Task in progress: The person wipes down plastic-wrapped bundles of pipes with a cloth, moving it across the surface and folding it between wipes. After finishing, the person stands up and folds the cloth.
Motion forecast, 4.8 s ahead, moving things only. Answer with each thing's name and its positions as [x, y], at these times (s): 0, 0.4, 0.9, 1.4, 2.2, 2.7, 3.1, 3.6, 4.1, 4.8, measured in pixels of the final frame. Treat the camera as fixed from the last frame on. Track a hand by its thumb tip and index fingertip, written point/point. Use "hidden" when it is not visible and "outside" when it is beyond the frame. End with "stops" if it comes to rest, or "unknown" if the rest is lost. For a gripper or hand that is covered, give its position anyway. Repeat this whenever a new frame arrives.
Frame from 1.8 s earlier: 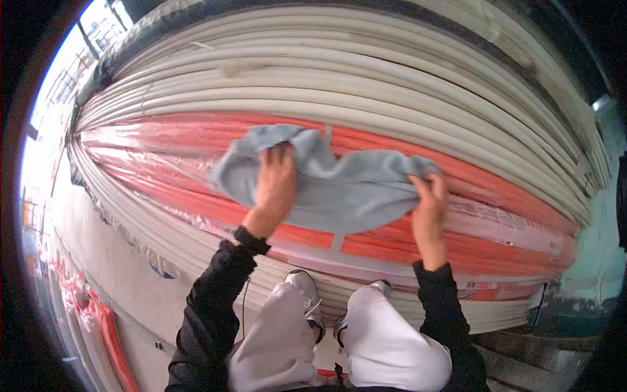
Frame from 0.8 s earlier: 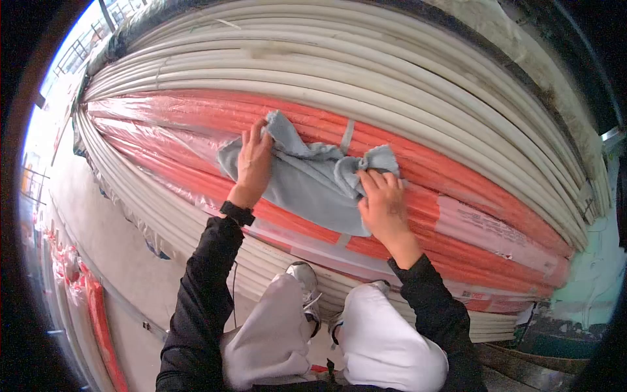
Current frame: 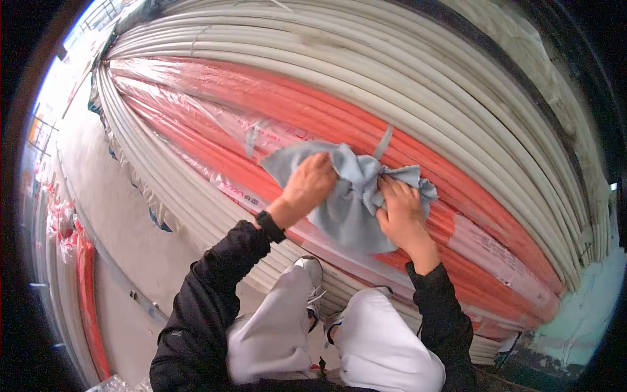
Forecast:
light blue-gray cloth: [353, 194] [335, 189] [308, 186] [313, 178] [323, 180] [371, 208] [404, 239] [412, 239] [407, 236] [387, 240]
left hand: [327, 181]/[328, 173] [288, 163]/[292, 153] [245, 157]/[240, 121] [236, 127]/[233, 112] [266, 127]/[262, 122] [354, 178]/[355, 163] [388, 231]/[401, 204] [397, 241]/[418, 200] [394, 215]/[409, 195] [334, 164]/[341, 148]
right hand: [382, 208]/[381, 179] [384, 219]/[375, 197] [348, 192]/[331, 167] [369, 214]/[358, 184] [366, 199]/[363, 169] [402, 223]/[397, 194] [430, 255]/[430, 228] [443, 242]/[456, 215] [442, 242]/[450, 220] [419, 253]/[445, 230]

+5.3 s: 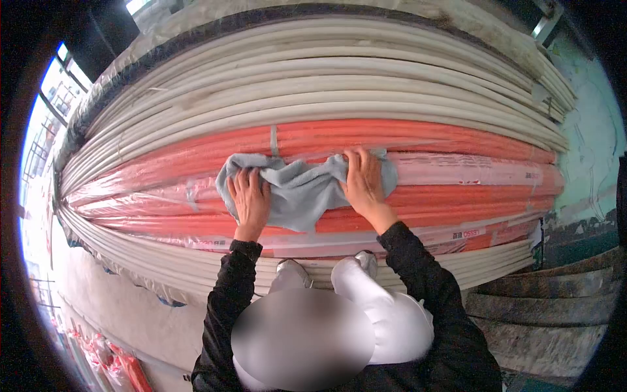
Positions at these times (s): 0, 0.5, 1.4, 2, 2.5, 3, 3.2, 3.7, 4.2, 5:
light blue-gray cloth: [304, 188] [315, 188] [361, 195] [335, 189] [328, 188] [324, 191] [334, 191] [357, 188] [354, 186] [318, 192]
left hand: [264, 181]/[254, 166] [261, 182]/[250, 169] [312, 204]/[329, 174] [306, 197]/[286, 167] [296, 196]/[283, 166] [301, 194]/[310, 174] [310, 201]/[319, 185] [334, 200]/[340, 169] [332, 190]/[335, 165] [284, 198]/[283, 173]
right hand: [341, 177]/[347, 152] [358, 191]/[360, 169] [402, 183]/[416, 167] [375, 173]/[385, 160] [360, 186]/[367, 164] [333, 191]/[331, 177] [347, 196]/[343, 182] [384, 190]/[396, 160] [382, 189]/[389, 158] [358, 192]/[353, 170]

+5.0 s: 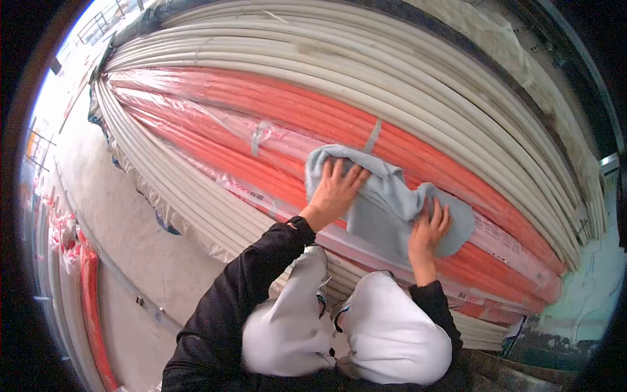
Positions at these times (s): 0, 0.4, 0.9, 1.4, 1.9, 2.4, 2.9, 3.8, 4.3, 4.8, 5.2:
light blue-gray cloth: [387, 202] [364, 191] [380, 196] [426, 221] [426, 218] [399, 209] [372, 198] [363, 191] [411, 210] [402, 204] [389, 196]
left hand: [354, 191]/[367, 168] [323, 173]/[324, 149] [362, 183]/[367, 161] [397, 210]/[425, 193] [397, 218]/[425, 207] [366, 200]/[382, 183] [309, 172]/[313, 152] [317, 175]/[324, 156] [379, 211]/[399, 189] [395, 204]/[401, 177] [368, 192]/[370, 161]
right hand: [417, 220]/[425, 199] [394, 201]/[393, 178] [398, 205]/[397, 187] [452, 238]/[463, 220] [463, 244]/[474, 232] [437, 234]/[446, 220] [406, 220]/[415, 203] [392, 214]/[397, 196] [448, 240]/[462, 223] [422, 203]/[437, 189] [419, 210]/[426, 191]

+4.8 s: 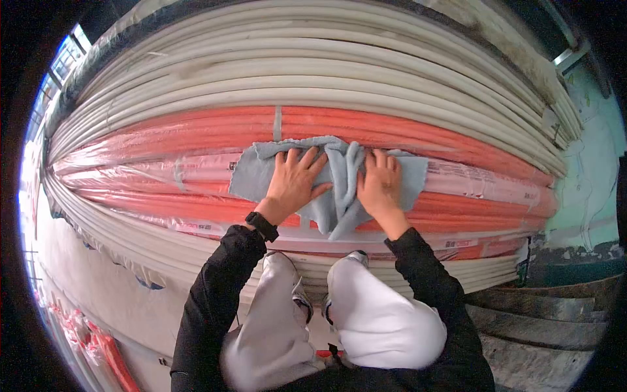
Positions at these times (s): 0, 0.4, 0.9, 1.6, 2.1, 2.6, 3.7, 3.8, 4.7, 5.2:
light blue-gray cloth: [335, 182] [317, 180] [328, 181] [280, 180] [316, 184] [358, 185] [282, 179] [279, 180] [350, 189] [375, 187]
left hand: [326, 185]/[323, 155] [294, 184]/[284, 153] [297, 187]/[288, 154] [254, 175]/[239, 152] [305, 182]/[302, 158] [334, 190]/[346, 163] [257, 181]/[249, 153] [253, 173]/[249, 152] [313, 185]/[330, 173] [332, 169]/[351, 160]
right hand: [358, 173]/[369, 151] [356, 181]/[356, 159] [402, 179]/[409, 163] [303, 183]/[300, 159] [335, 186]/[328, 164] [417, 179]/[421, 161] [321, 177]/[326, 156] [307, 180]/[311, 158] [385, 186]/[377, 183] [417, 189]/[413, 177]

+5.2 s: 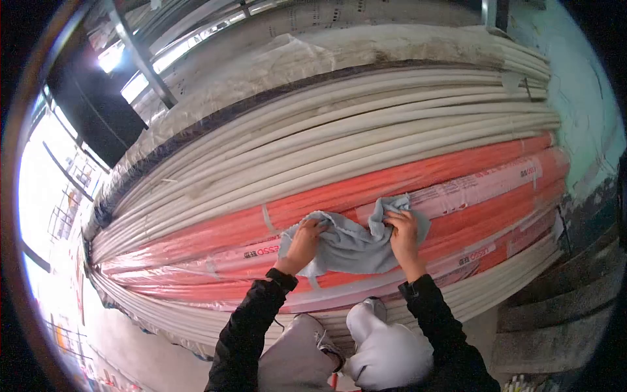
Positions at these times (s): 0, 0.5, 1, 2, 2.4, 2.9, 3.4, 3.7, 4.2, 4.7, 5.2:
light blue-gray cloth: [355, 240] [328, 217] [286, 229] [290, 224] [282, 227] [327, 215] [322, 211] [322, 212] [317, 228] [289, 184] [294, 195]
left hand: [315, 238]/[328, 226] [287, 226]/[285, 211] [253, 235]/[248, 222] [280, 237]/[277, 224] [265, 238]/[261, 230] [313, 226]/[317, 208] [305, 215]/[307, 197] [305, 217]/[308, 201] [302, 239]/[302, 229] [265, 188]/[264, 171] [288, 215]/[291, 195]
right hand: [394, 228]/[385, 220] [347, 211]/[352, 184] [298, 223]/[290, 214] [304, 221]/[298, 202] [297, 224]/[283, 214] [367, 204]/[369, 179] [371, 202]/[369, 176] [374, 201]/[368, 181] [368, 220]/[360, 211] [309, 176]/[306, 156] [324, 194]/[319, 183]

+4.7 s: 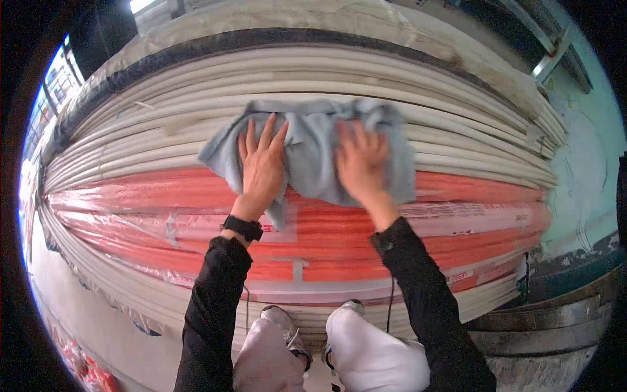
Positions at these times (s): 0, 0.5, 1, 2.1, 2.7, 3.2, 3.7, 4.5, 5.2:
light blue-gray cloth: [312, 152] [309, 167] [353, 162] [382, 226] [373, 230] [374, 236] [337, 246] [327, 252] [350, 250]
left hand: [277, 148]/[283, 126] [295, 190]/[307, 167] [299, 167]/[303, 143] [304, 220]/[321, 205] [312, 228]/[319, 212] [310, 255]/[323, 231] [283, 259]/[286, 247] [286, 245]/[283, 216] [312, 253]/[329, 229]
right hand: [338, 150]/[343, 125] [346, 178]/[343, 162] [401, 165]/[420, 139] [427, 243]/[433, 220] [399, 235]/[415, 213] [418, 229]/[432, 218] [375, 256]/[382, 237] [357, 242]/[364, 225] [365, 251]/[369, 238]

